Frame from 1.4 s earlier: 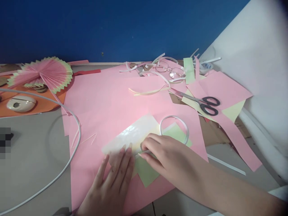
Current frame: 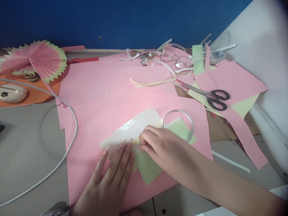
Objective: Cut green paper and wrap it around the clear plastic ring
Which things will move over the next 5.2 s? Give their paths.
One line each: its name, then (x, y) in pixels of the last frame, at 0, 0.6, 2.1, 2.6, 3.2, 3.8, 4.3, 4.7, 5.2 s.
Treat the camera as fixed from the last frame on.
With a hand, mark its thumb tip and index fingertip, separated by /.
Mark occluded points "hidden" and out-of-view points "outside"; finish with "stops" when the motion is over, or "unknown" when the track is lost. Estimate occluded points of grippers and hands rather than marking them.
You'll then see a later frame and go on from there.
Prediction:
left hand: (138, 196)/(134, 154) (142, 203)/(134, 155) (147, 213)/(136, 156) (146, 212)/(136, 155) (146, 212)/(139, 156) (147, 213)/(139, 156) (146, 212)/(139, 156) (140, 194)/(136, 156) (138, 189)/(135, 156)
right hand: (147, 144)/(150, 152) (150, 146)/(151, 155) (150, 147)/(150, 156) (148, 148)/(149, 153) (146, 148)/(150, 153) (149, 148)/(148, 154) (149, 148)/(150, 156) (154, 147)/(150, 152) (148, 145)/(150, 152)

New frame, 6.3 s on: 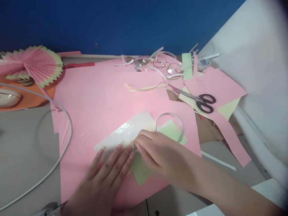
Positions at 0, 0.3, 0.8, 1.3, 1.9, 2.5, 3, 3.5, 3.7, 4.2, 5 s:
left hand: (134, 198)/(133, 156) (122, 176)/(132, 154) (120, 175)/(131, 154) (126, 171)/(133, 153) (139, 197)/(133, 152) (144, 190)/(141, 152) (129, 175)/(137, 153) (128, 173)/(137, 153) (130, 171)/(139, 152) (145, 186)/(141, 148) (146, 191)/(138, 151)
right hand: (141, 148)/(145, 157) (146, 136)/(142, 142) (157, 116)/(150, 123) (170, 111)/(162, 117) (153, 143)/(148, 141) (151, 140)/(158, 144) (150, 137)/(156, 141) stops

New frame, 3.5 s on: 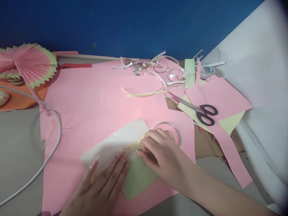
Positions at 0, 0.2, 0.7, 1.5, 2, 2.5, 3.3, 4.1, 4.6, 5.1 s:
thin white tape ring: (166, 136) (167, 136) (167, 136) (166, 136) (167, 136) (167, 136) (171, 135) (171, 137) (171, 137) (172, 139)
left hand: (117, 187)/(128, 165) (118, 185)/(131, 165) (133, 204)/(132, 160) (134, 210)/(129, 164) (132, 208)/(133, 162) (131, 209)/(132, 163) (132, 208)/(132, 163) (139, 210)/(137, 164) outside/(149, 158) outside/(149, 160)
right hand: (144, 148)/(149, 154) (143, 148)/(149, 154) (144, 149)/(149, 155) (144, 149)/(149, 155) (144, 149)/(149, 154) (144, 149)/(147, 152) (149, 147)/(155, 152) (151, 152)/(153, 153) (151, 150)/(155, 157) (151, 154)/(156, 160)

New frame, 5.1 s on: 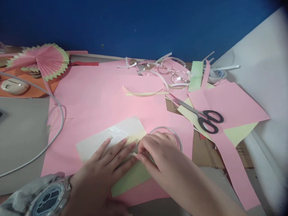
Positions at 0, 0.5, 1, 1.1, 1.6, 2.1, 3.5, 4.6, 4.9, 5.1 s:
thin white tape ring: (165, 140) (167, 140) (166, 141) (166, 141) (165, 141) (165, 141) (168, 140) (176, 139) (171, 139) (172, 140)
layered white, yellow and green paper: (122, 154) (120, 155) (120, 155) (120, 155) (120, 155) (120, 155) (120, 155) (120, 155) (116, 156) (115, 157)
left hand: (132, 215)/(139, 157) (130, 211)/(142, 159) (129, 212)/(135, 153) (129, 207)/(133, 154) (128, 198)/(134, 158) (128, 198)/(135, 156) (130, 193)/(139, 155) (135, 197)/(139, 151) (132, 198)/(136, 154) (132, 199)/(137, 154)
right hand: (141, 151)/(145, 157) (142, 147)/(144, 150) (144, 148)/(146, 154) (144, 148)/(146, 154) (144, 147)/(146, 154) (143, 148)/(145, 153) (148, 149)/(147, 153) (154, 150)/(150, 147) (161, 153)/(157, 160) (150, 148)/(151, 152)

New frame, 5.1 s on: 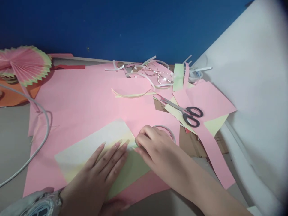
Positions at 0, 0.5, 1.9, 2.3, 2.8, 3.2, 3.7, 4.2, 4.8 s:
thin white tape ring: (161, 137) (160, 137) (157, 139) stops
layered white, yellow and green paper: (108, 161) (108, 160) (99, 164) stops
left hand: (128, 201)/(130, 154) (128, 199)/(130, 153) (126, 211)/(128, 158) (128, 211)/(132, 156) (129, 210)/(131, 156) (129, 208)/(133, 156) (128, 206)/(134, 159) (129, 207)/(133, 158) (128, 205)/(132, 156)

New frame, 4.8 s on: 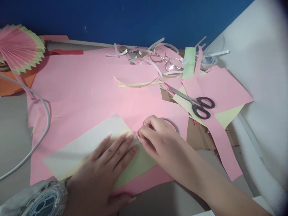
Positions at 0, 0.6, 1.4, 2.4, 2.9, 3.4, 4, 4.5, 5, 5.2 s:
right hand: (147, 136)/(146, 143) (148, 137)/(147, 142) (148, 140)/(151, 146) (148, 144)/(152, 153) (145, 146)/(152, 154) (144, 148)/(150, 156) (147, 141)/(150, 147) (148, 138)/(149, 145) stops

